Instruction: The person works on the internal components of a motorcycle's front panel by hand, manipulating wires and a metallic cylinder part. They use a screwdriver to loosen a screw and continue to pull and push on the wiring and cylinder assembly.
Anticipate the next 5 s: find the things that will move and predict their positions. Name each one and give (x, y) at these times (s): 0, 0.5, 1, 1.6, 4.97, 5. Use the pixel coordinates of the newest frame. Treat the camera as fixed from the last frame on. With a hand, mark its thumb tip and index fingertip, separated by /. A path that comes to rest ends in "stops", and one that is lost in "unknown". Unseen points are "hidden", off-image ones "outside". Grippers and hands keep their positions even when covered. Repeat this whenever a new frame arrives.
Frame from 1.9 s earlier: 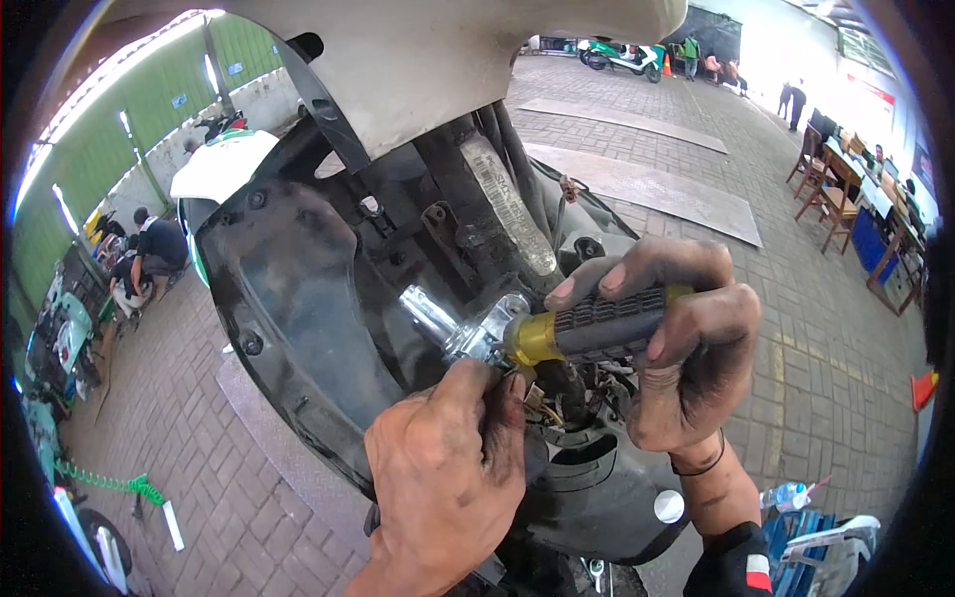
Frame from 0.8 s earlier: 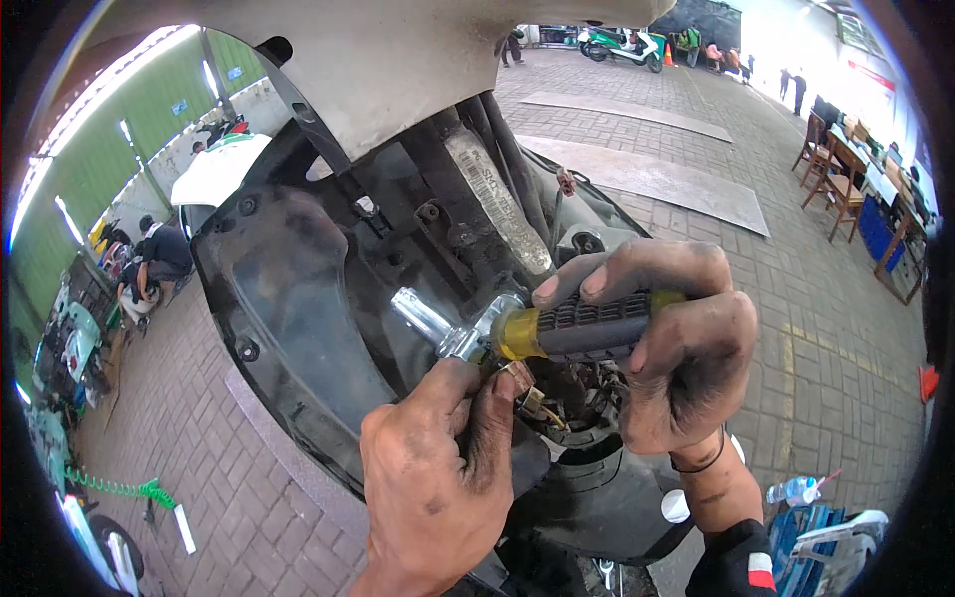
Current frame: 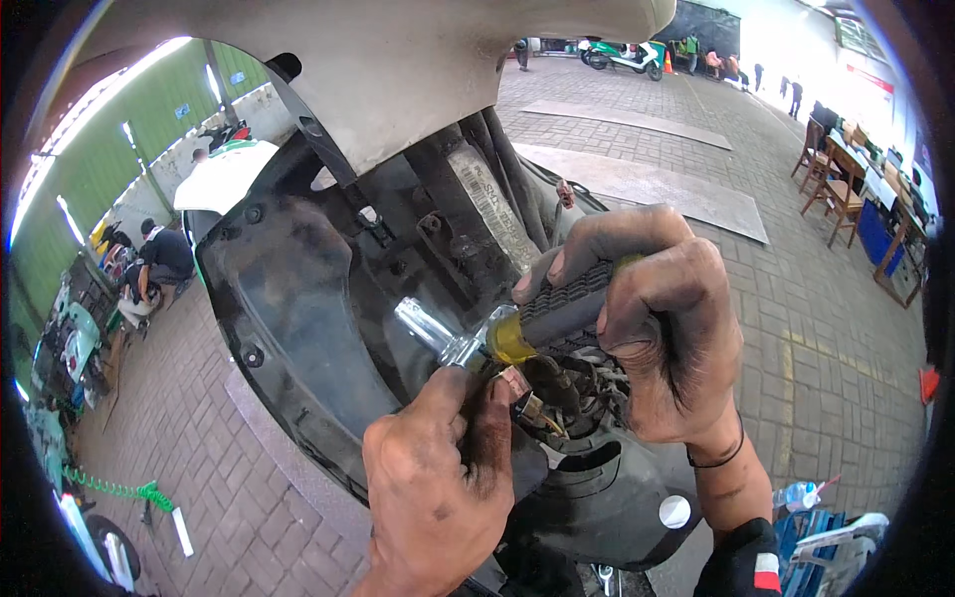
black and yellow screwdriver: (555, 313) (518, 299) (550, 294) (552, 330) (545, 316) (544, 315)
left hand: (501, 387)/(486, 406) (513, 392)/(491, 376) (497, 396)/(486, 393) (471, 406)/(458, 421) (502, 439)/(533, 390) (495, 444)/(527, 397)
right hand: (590, 342)/(611, 302) (554, 318)/(575, 281) (576, 323)/(599, 281) (659, 447)/(600, 376) (622, 306)/(602, 261) (622, 306)/(600, 261)

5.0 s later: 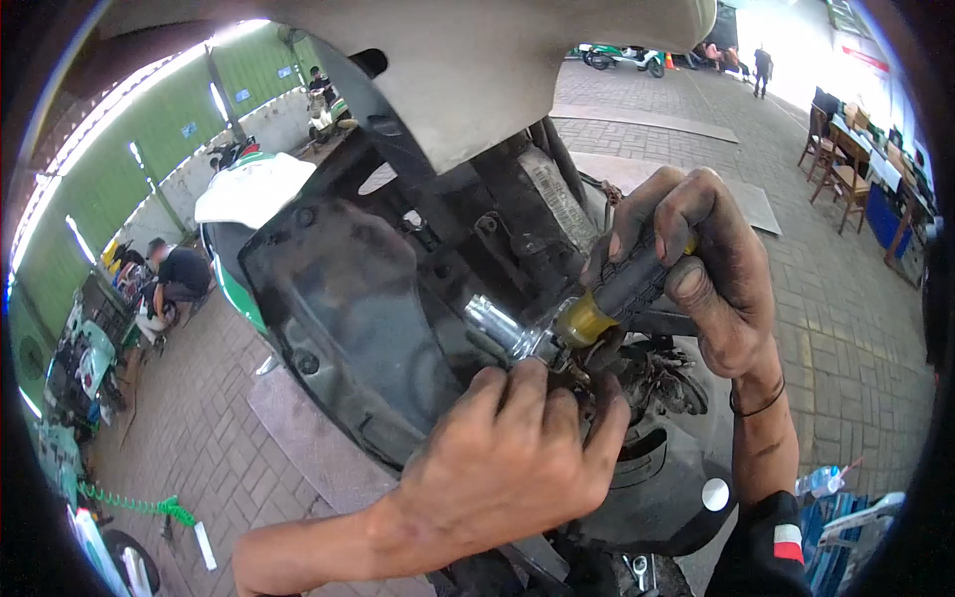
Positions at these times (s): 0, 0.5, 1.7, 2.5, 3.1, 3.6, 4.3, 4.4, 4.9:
black and yellow screwdriver: (619, 294) (630, 270) (610, 306) (646, 271) (641, 274) (665, 276) (608, 429) (603, 440) (608, 416)
chrome lock cylinder with cable: (522, 340) (513, 342) (506, 354) (518, 343) (520, 349) (522, 352) (530, 341) stops
left hand: (561, 429)/(590, 380) (519, 416)/(559, 381) (525, 405)/(507, 394) (545, 411)/(514, 391) (538, 421)/(504, 397) (551, 413)/(491, 376) (555, 398)/(495, 348) (555, 398)/(499, 352) (553, 398)/(504, 341)
right hand: (692, 278)/(658, 247) (675, 298)/(647, 245) (605, 301)/(613, 251) (667, 286)/(666, 249) (667, 276)/(676, 237) (708, 279)/(677, 228) unknown

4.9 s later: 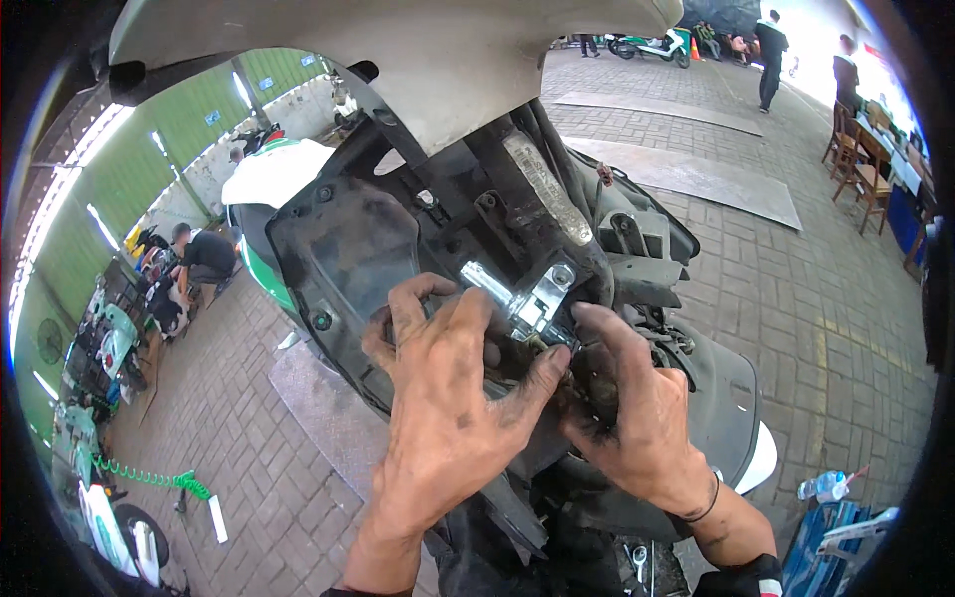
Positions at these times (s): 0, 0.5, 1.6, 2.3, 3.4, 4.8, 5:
black and yellow screwdriver: (597, 388) (604, 412) (595, 418) (604, 406) (605, 388) (614, 380) (612, 371)
left hand: (543, 365)/(498, 308) (542, 385)/(502, 322) (521, 385)/(500, 340) (516, 372)/(494, 331) (494, 347)/(517, 292) (528, 333)/(550, 298) (530, 336)/(553, 302)
right hand: (559, 415)/(554, 374) (567, 400)/(563, 357) (566, 396)/(568, 351) (546, 396)/(549, 349) (550, 384)/(559, 329) (557, 379)/(566, 330) (549, 373)/(557, 322)

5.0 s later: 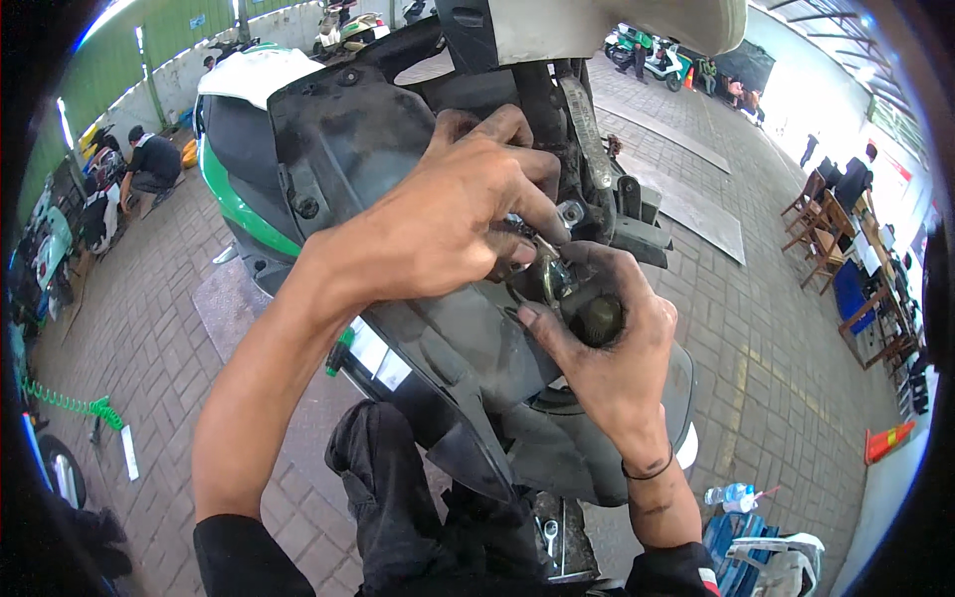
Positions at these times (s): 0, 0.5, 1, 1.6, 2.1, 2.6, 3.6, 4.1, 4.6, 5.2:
black and yellow screwdriver: (595, 316) (594, 327) (610, 346) (585, 342) (632, 348) (639, 358) (627, 352) (606, 474) (440, 353) (448, 392)
chrome lock cylinder with cable: (540, 242) (541, 241) (536, 241) (532, 251) (546, 261) (552, 247) (564, 241) (535, 245) (595, 266) (535, 244)
left hand: (524, 266)/(552, 239) (527, 260)/(558, 235) (523, 258)/(549, 230) (519, 238)/(562, 229) (516, 239)/(517, 220) (528, 206)/(538, 198) (596, 230)/(629, 219) (557, 223)/(568, 201) (621, 218)/(627, 199) (548, 233)/(565, 236)
right hand: (532, 308)/(551, 260) (527, 319)/(546, 271) (566, 317)/(584, 268) (541, 304)/(569, 253) (572, 297)/(612, 256) (581, 307)/(613, 272) (567, 283)/(602, 267) (596, 375)/(641, 357) (426, 371)/(435, 357) (405, 348)/(413, 337)

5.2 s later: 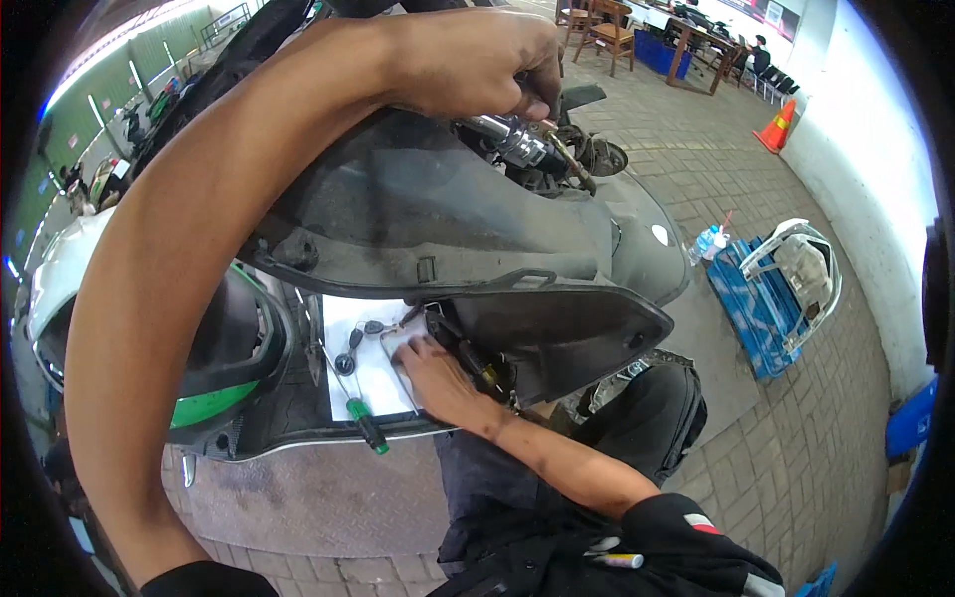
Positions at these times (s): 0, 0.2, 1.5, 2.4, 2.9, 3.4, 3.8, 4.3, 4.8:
chrome lock cylinder with cable: (515, 142) (536, 141) (514, 127) stops
left hand: (528, 123)/(531, 121) (531, 113)/(539, 114) (541, 113)/(553, 103) (542, 112)/(552, 104) (536, 111)/(547, 107) (543, 114)/(549, 105) (536, 109)/(546, 102) (533, 109)/(545, 102) (524, 103)/(542, 104)
right hand: (408, 367)/(403, 352) (463, 451)/(453, 442) (557, 142)/(559, 124) (556, 139)/(565, 123) (555, 145)/(568, 126) (565, 147)/(554, 122) (561, 145)/(556, 122) (560, 141)/(564, 121) (558, 144)/(569, 117)

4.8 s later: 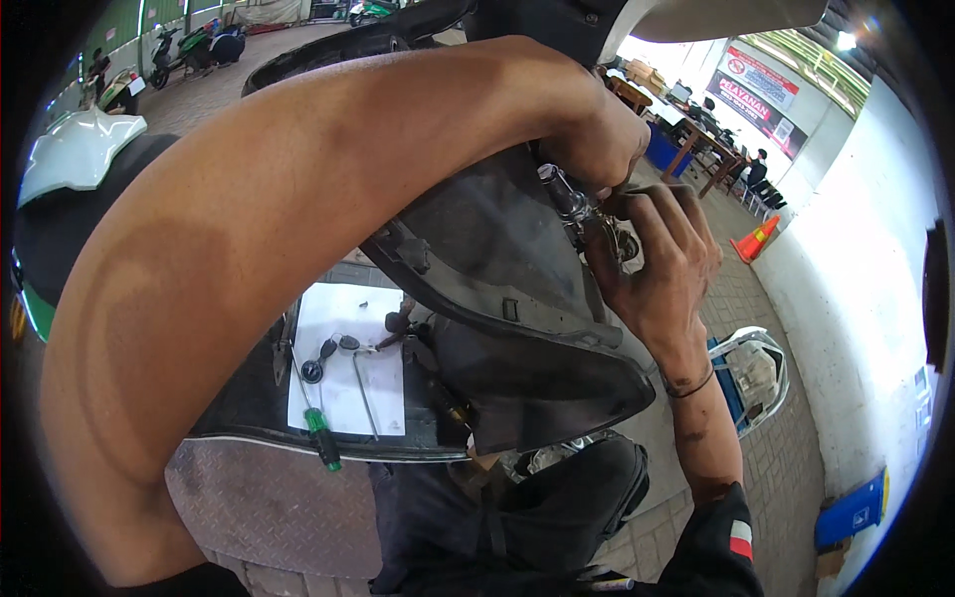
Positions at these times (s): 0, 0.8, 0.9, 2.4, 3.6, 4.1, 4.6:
long green-handled screwdriver: (312, 416) (312, 416) (312, 416) (615, 513) (740, 464) (751, 446) (811, 376)
left hand: (585, 184)/(592, 187) (583, 172)/(585, 170) (583, 171)/(583, 165) (574, 190)/(578, 185) (574, 197)/(590, 189) (574, 185)/(595, 181) (663, 189)/(676, 187)
right hand: (601, 228)/(620, 209) (600, 229)/(610, 200) (604, 228)/(615, 199) (570, 537)/(558, 495) (718, 583)/(745, 548) (765, 591)/(802, 540) (870, 490)/(879, 459)

